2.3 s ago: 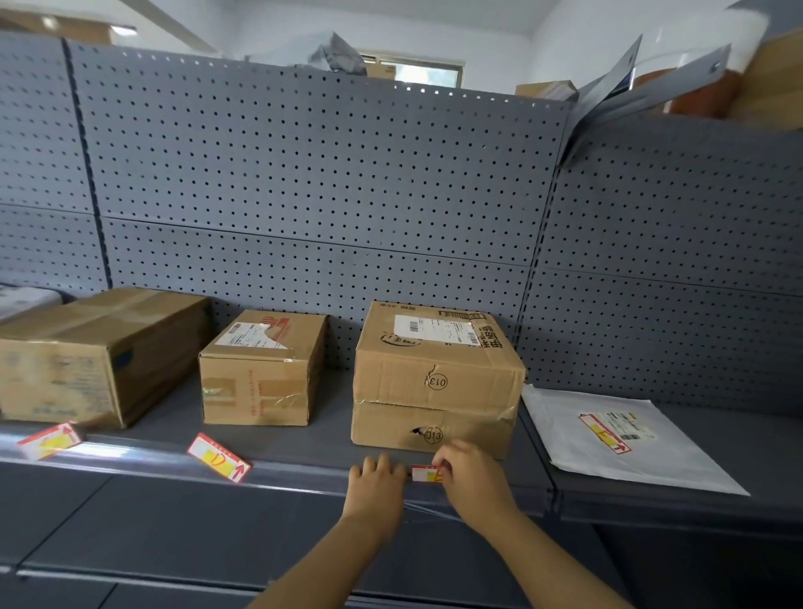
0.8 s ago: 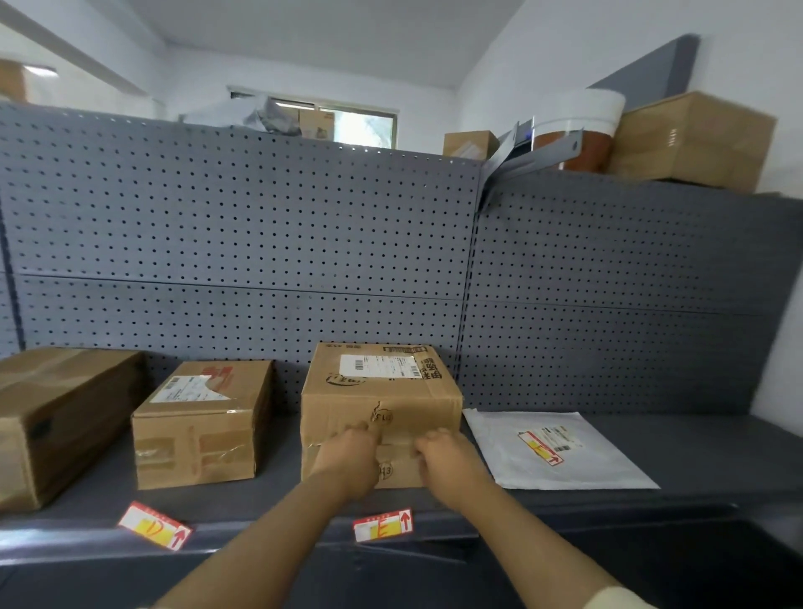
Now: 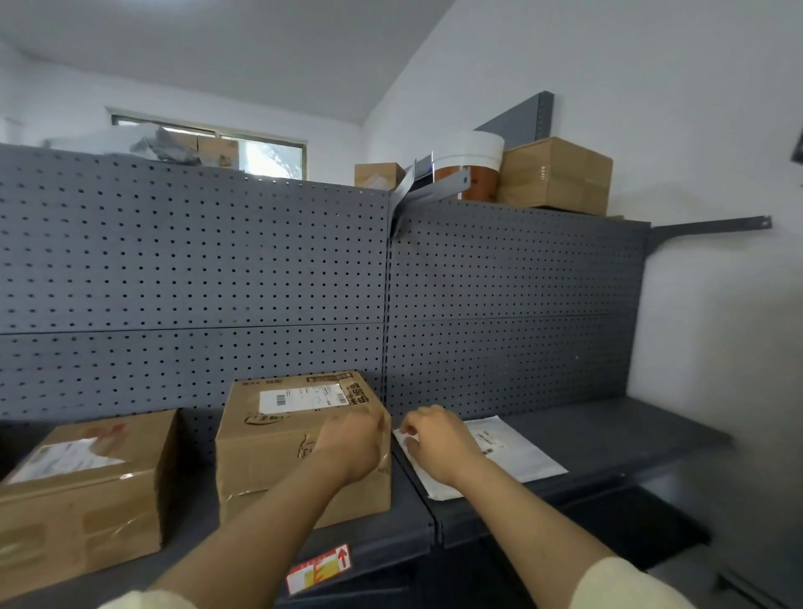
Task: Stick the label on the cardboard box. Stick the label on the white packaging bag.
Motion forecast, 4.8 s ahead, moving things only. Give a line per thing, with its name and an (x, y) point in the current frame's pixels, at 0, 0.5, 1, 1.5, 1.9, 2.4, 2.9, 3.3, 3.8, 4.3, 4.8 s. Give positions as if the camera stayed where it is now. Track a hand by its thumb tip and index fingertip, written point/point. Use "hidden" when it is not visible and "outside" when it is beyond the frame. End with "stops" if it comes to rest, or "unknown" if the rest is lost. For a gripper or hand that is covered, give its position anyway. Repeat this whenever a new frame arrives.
red and yellow arrow label: (468, 455) (468, 455) (468, 455) (461, 451) (460, 454) (466, 459) (475, 445) (489, 475) (509, 489) (511, 498) (510, 505)
left hand: (369, 433)/(380, 419) (445, 435)/(451, 421) (447, 431)/(449, 418) (438, 440)/(440, 433) (442, 442)/(438, 438) (443, 446)/(440, 441) (458, 446)/(456, 441) (464, 473)/(462, 465) (477, 521)/(474, 499) (479, 524)/(485, 506) (465, 526)/(467, 520)
right hand: (409, 429)/(405, 423) (497, 434)/(488, 424) (494, 435)/(488, 427) (472, 444)/(472, 440) (468, 452)/(470, 449) (475, 452)/(472, 450) (488, 436)/(479, 435) (503, 466)/(489, 469) (516, 481)/(511, 482) (516, 486)/(509, 489) (519, 492)/(507, 488)

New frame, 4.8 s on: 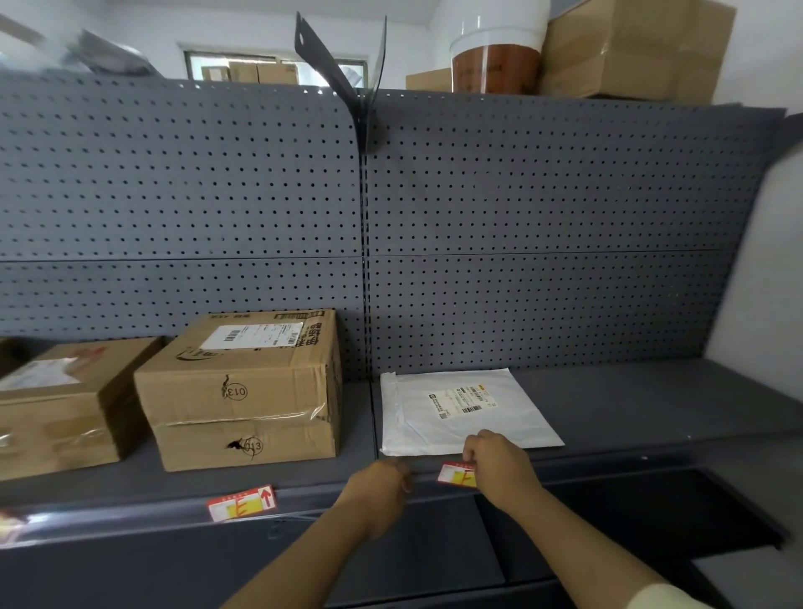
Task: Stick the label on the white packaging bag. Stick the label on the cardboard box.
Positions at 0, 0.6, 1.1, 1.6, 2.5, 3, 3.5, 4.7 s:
red and yellow arrow label: (460, 475) (460, 476) (474, 477) (469, 479) (467, 486) (468, 486) (479, 484) (479, 484)
left hand: (400, 489)/(408, 482) (387, 492)/(393, 480) (446, 482)/(457, 452) (439, 477)/(448, 450) (437, 495)/(459, 461) (441, 507)/(459, 466) (333, 518)/(345, 480) (211, 526)/(234, 483)
right hand: (478, 462)/(467, 454) (479, 471)/(468, 462) (504, 483)/(492, 470) (498, 488)/(482, 462) (502, 503)/(481, 463) (503, 506)/(489, 469) (384, 516)/(368, 480) (266, 536)/(254, 483)

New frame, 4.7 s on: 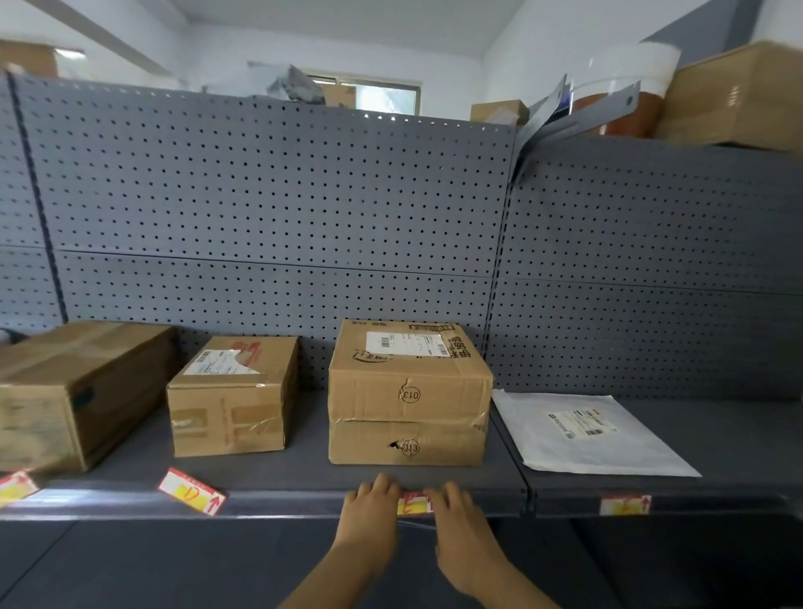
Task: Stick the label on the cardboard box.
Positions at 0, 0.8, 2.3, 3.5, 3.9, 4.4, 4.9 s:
red and yellow label marked D: (192, 491) (192, 491) (201, 506) (214, 507) stops
red and yellow label marked C: (13, 488) (13, 488) (13, 488) (13, 488) (11, 492) outside (9, 509)
left hand: (389, 518)/(401, 480) (359, 522)/(363, 492) (155, 512)/(185, 486) (19, 517)/(58, 476) outside/(10, 461) outside outside
right hand: (446, 534)/(426, 482) (418, 541)/(409, 493) (215, 523)/(204, 494) (125, 536)/(108, 516) (35, 520)/(17, 494) outside outside

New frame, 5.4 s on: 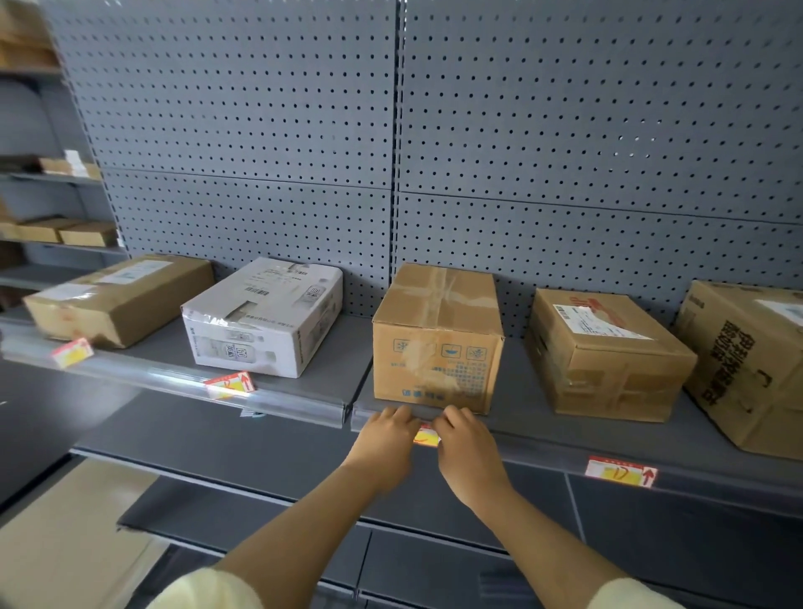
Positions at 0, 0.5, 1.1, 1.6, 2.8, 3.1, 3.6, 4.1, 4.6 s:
red and yellow label marked A: (72, 353) (72, 353) (72, 353) (72, 353) (72, 353) (72, 353) (72, 353) (64, 357) (51, 360)
left hand: (399, 439)/(421, 417) (282, 410)/(303, 385) (207, 415)/(216, 395) (195, 380)/(208, 380) (206, 395)/(220, 385) (186, 420)/(218, 399) (44, 413)/(63, 386) (36, 368)/(57, 355) (33, 354)/(59, 337)
right hand: (452, 470)/(438, 449) (378, 435)/(364, 420) (230, 378)/(225, 370) (234, 378)/(232, 381) (234, 440)/(225, 416) (238, 431)/(228, 413) (115, 408)/(93, 385) (85, 358)/(84, 353) (73, 355)/(80, 351)

